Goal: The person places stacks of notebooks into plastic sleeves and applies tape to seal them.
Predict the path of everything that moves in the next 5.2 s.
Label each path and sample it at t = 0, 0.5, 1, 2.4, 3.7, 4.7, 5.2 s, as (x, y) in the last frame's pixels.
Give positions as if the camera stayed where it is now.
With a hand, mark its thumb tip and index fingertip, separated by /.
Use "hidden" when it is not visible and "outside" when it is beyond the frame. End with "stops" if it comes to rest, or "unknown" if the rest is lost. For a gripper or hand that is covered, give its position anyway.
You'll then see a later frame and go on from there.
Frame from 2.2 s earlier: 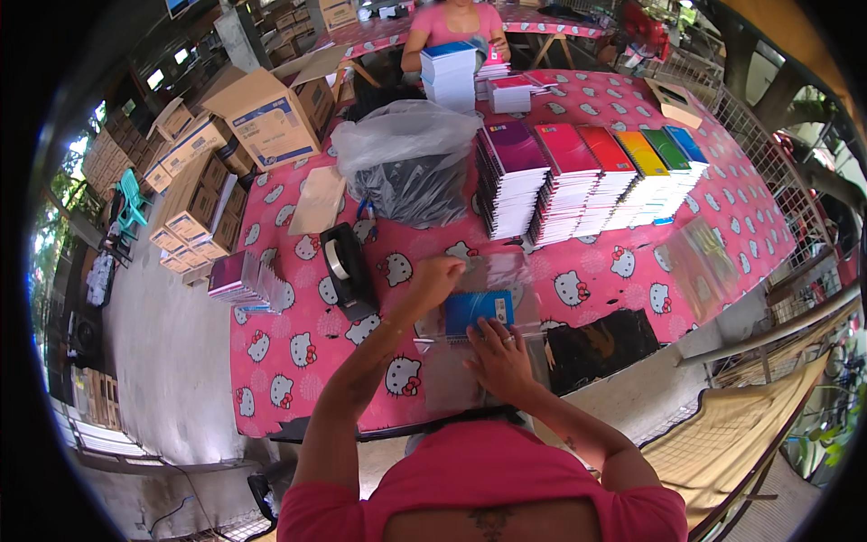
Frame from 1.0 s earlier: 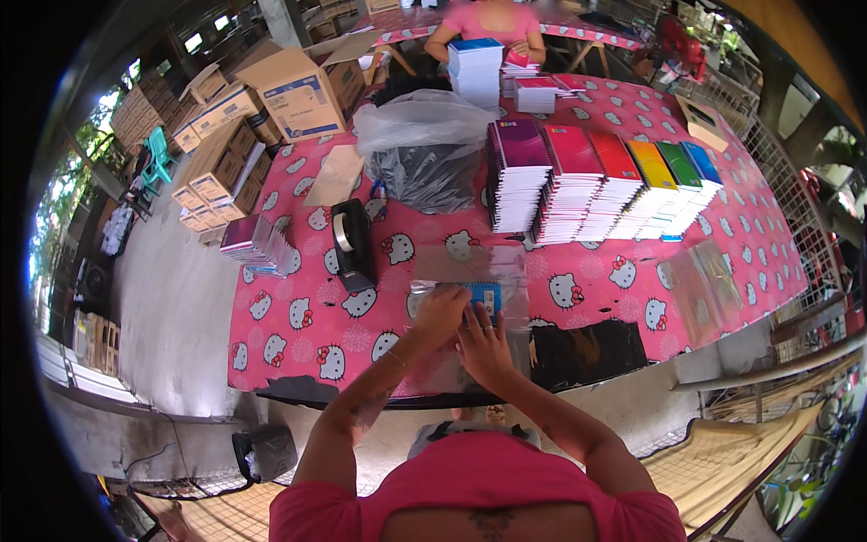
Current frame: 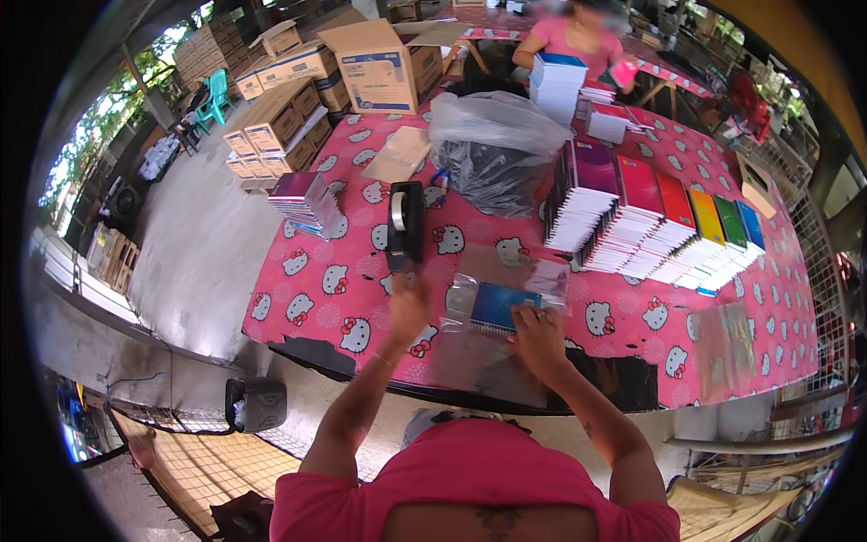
stack of spiral notebooks with blue and purple covers: (505, 308) (501, 309) (505, 306) (499, 327) (503, 310) stops
left hand: (427, 280)/(424, 267) (382, 267)/(382, 270) (503, 304)/(487, 308) (384, 265)/(385, 265) (489, 298)/(493, 266) (449, 264)/(438, 255) (374, 266)/(372, 269)
right hand: (513, 339)/(517, 310) (511, 342)/(515, 314) (509, 344)/(515, 319) (480, 314)/(483, 290) (517, 298)/(514, 268) (512, 300)/(519, 277) (509, 302)/(516, 283)

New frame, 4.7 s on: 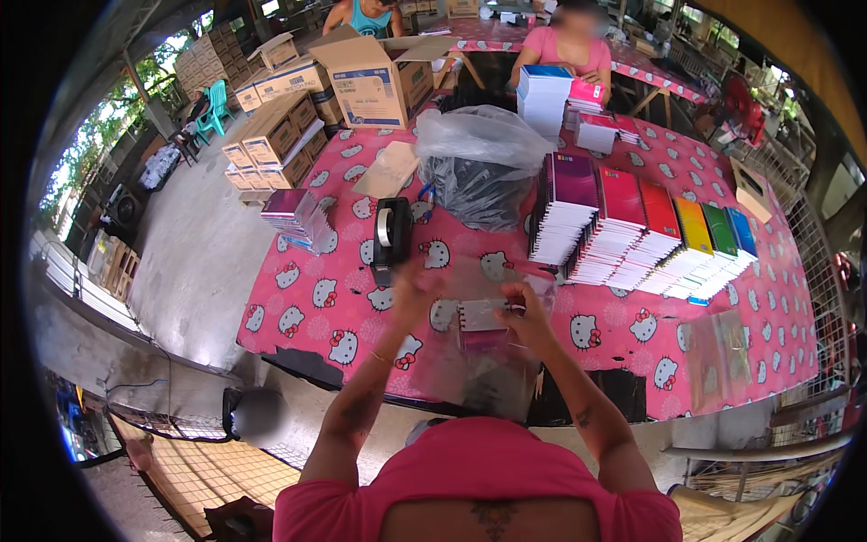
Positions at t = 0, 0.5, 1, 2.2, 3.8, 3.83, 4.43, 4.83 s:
stack of spiral notebooks with blue and purple covers: (484, 321) (477, 323) (481, 326) (492, 328) (495, 342) (496, 343) (489, 326) (487, 348)
clear plastic sleeve: (484, 317) (477, 319) (481, 322) (491, 324) (497, 328) (498, 329) (488, 311) (487, 341)
left hand: (432, 280)/(421, 271) (360, 282)/(359, 284) (476, 305)/(468, 299) (471, 342)/(462, 308) (480, 325)/(483, 318) (484, 325)/(486, 319) (471, 322)/(473, 291) (477, 347)/(492, 324)
right hand: (494, 314)/(501, 292) (490, 317)/(497, 298) (493, 314)/(503, 293) (500, 345)/(506, 311) (505, 360)/(507, 330) (503, 364)/(501, 335) (497, 322)/(493, 297) (502, 349)/(496, 323)

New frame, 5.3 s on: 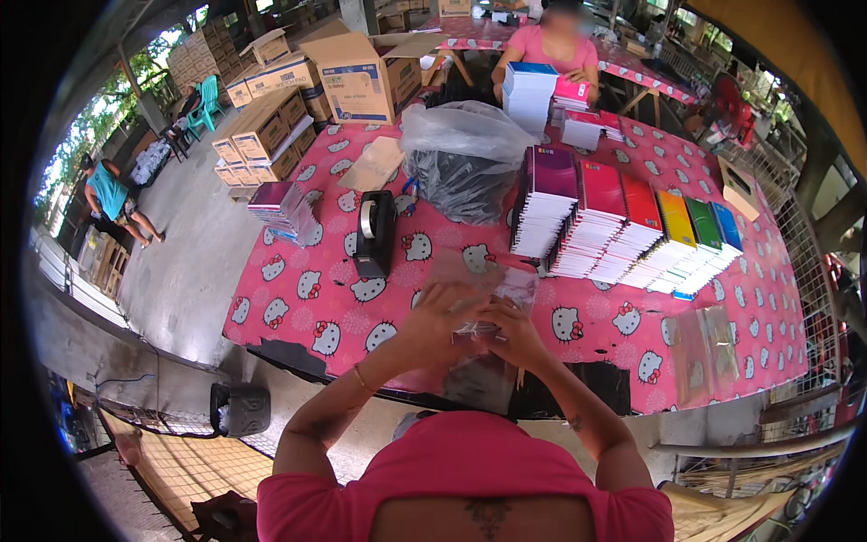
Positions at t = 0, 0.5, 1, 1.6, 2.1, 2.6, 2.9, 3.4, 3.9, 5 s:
stack of spiral notebooks with blue and purple covers: (470, 336) (469, 330) (479, 315) (481, 313) (476, 325) (475, 322) (464, 320) (251, 175) (267, 180) (348, 172)
clear plastic sleeve: (471, 329) (465, 324) (476, 314) (476, 316) (474, 325) (474, 322) (475, 321) (253, 176) (267, 180) hidden
left hand: (479, 328)/(478, 315) (463, 328)/(467, 315) (470, 321)/(469, 299) (366, 259)/(369, 258) (468, 315)/(463, 305) (477, 317)/(474, 283) (466, 352)/(450, 307) (249, 175)/(253, 193) (269, 181)/(256, 188) (589, 375)/(603, 359)
right hand: (480, 334)/(479, 322) (477, 330)/(477, 322) (478, 323)/(486, 301) (486, 316)/(495, 297) (484, 314)/(497, 294) (483, 314)/(494, 295) (477, 337)/(497, 296) (505, 331)/(517, 311) (559, 346)/(566, 341) (642, 360)/(647, 348)

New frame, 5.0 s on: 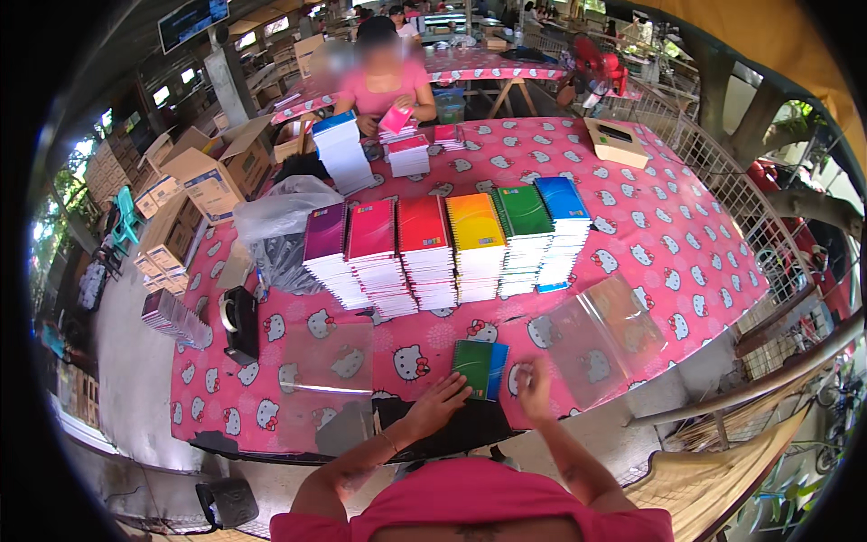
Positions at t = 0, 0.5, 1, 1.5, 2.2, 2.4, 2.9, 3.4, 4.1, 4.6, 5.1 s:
stack of assorted colored spiral notebooks: (480, 370) (475, 377) (475, 377) (475, 376) (478, 380) (478, 380) (478, 380) (480, 374) (446, 379) (318, 390) (322, 397)
yellow spiral notebook: (474, 221) (499, 288) (491, 382) hidden hidden hidden hidden hidden hidden hidden hidden
pink spiral notebook: (371, 229) (372, 257) (460, 394) (460, 394) hidden hidden hidden hidden hidden hidden hidden
yellow spiral notebook: hidden (476, 225) (476, 225) (483, 363) (496, 394) (496, 394) hidden hidden hidden hidden hidden
red spiral notebook: (421, 224) (421, 224) (421, 224) (457, 333) (472, 380) hidden hidden hidden hidden hidden hidden
green spiral notebook: (523, 211) (523, 211) (523, 211) (523, 211) (500, 329) (488, 377) (503, 375) (503, 375) (468, 356) hidden hidden
pink spiral notebook: hidden hidden (370, 233) (370, 233) (395, 246) (458, 347) (475, 376) (475, 376) hidden hidden hidden
purple spiral notebook: (325, 232) (325, 232) (325, 232) (325, 232) (325, 232) (325, 232) (336, 225) (346, 213) (445, 379) hidden hidden
left hand: (457, 404)/(466, 385) (366, 297)/(362, 275) (459, 290)/(448, 271) (432, 357)/(438, 340) (378, 284)/(378, 257) (466, 388)/(476, 368) (330, 233)/(307, 235) (354, 229)/(337, 210) (436, 385)/(435, 367) (330, 414)/(308, 375) (331, 420)/(318, 380)
right hand: (512, 375)/(513, 361) (528, 310)/(523, 294) (488, 280)/(480, 256) (484, 397)/(476, 388) (501, 364)/(499, 359) (502, 381)/(500, 367) (507, 278)/(509, 249) (502, 368)/(514, 354) (449, 370)/(453, 365) (346, 401)/(349, 348) (320, 418)/(339, 375)

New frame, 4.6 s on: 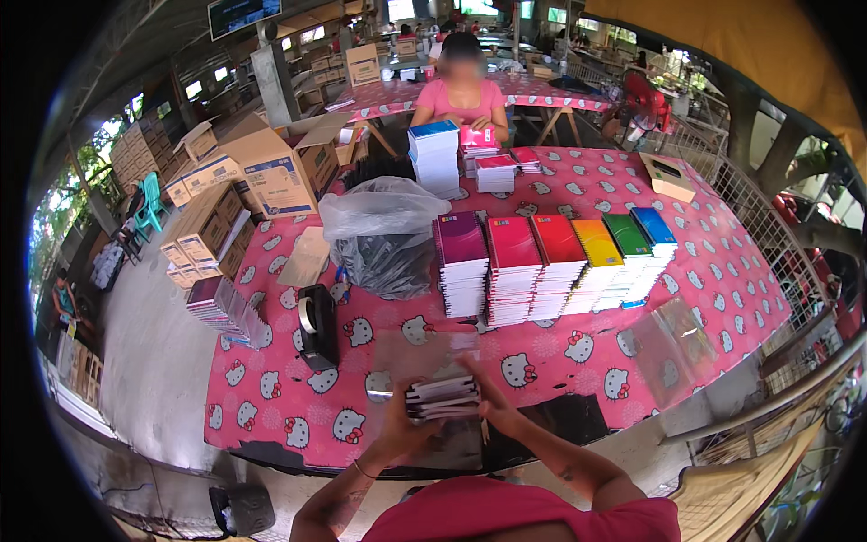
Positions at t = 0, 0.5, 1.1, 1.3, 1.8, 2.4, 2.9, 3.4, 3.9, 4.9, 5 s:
stack of assorted colored spiral notebooks: (443, 398) (426, 407) (433, 407) (431, 410) (402, 375) (427, 381) stops
clear plastic sleeve: (427, 386) (427, 386) (427, 386) (427, 386) (427, 386) (427, 386) (427, 386) (422, 405) (421, 403) (420, 374) (425, 372)
left hand: (442, 425)/(423, 383) (431, 432)/(412, 390) (446, 436)/(432, 380) (450, 435)/(432, 380) (389, 357)/(381, 367) (418, 365)/(403, 385) (394, 368)/(390, 377) (392, 448)/(395, 441) (393, 443)/(395, 438) (412, 341)/(412, 339) (422, 339)/(421, 341)
right hand: (481, 407)/(471, 355) (418, 430)/(444, 384) (424, 429)/(440, 389) (426, 431)/(440, 389) (457, 410)/(463, 370) (463, 408)/(465, 368) (457, 387)/(456, 382) (451, 437)/(449, 431) (449, 440)/(447, 434) (410, 425)/(410, 395) (412, 423)/(412, 394)

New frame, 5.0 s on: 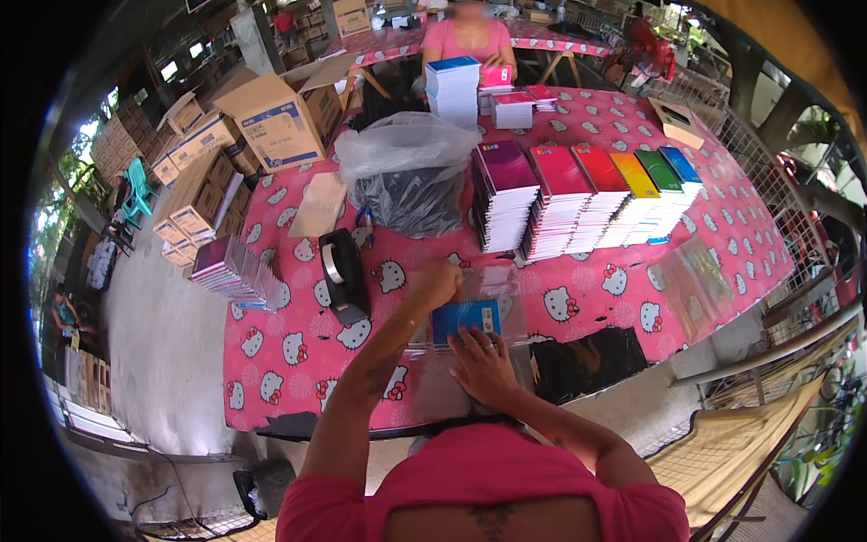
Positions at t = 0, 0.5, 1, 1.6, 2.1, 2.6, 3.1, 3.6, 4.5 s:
clear plastic sleeve: (465, 313) (466, 308) (467, 323) stops
left hand: (453, 279)/(452, 281) (460, 280)/(460, 273) (460, 331)/(463, 321) (461, 333)/(466, 319) (469, 345)/(465, 323) (335, 299)/(338, 305) (338, 320)/(337, 326) (461, 325)/(441, 328) (346, 307)/(332, 299)
right hand: (456, 370)/(454, 338) (458, 370)/(452, 341) (457, 368)/(452, 343) (483, 328)/(491, 300) (480, 351)/(476, 324) (482, 354)/(476, 326) (486, 352)/(482, 323) (477, 355)/(477, 324) (482, 310)/(470, 290)

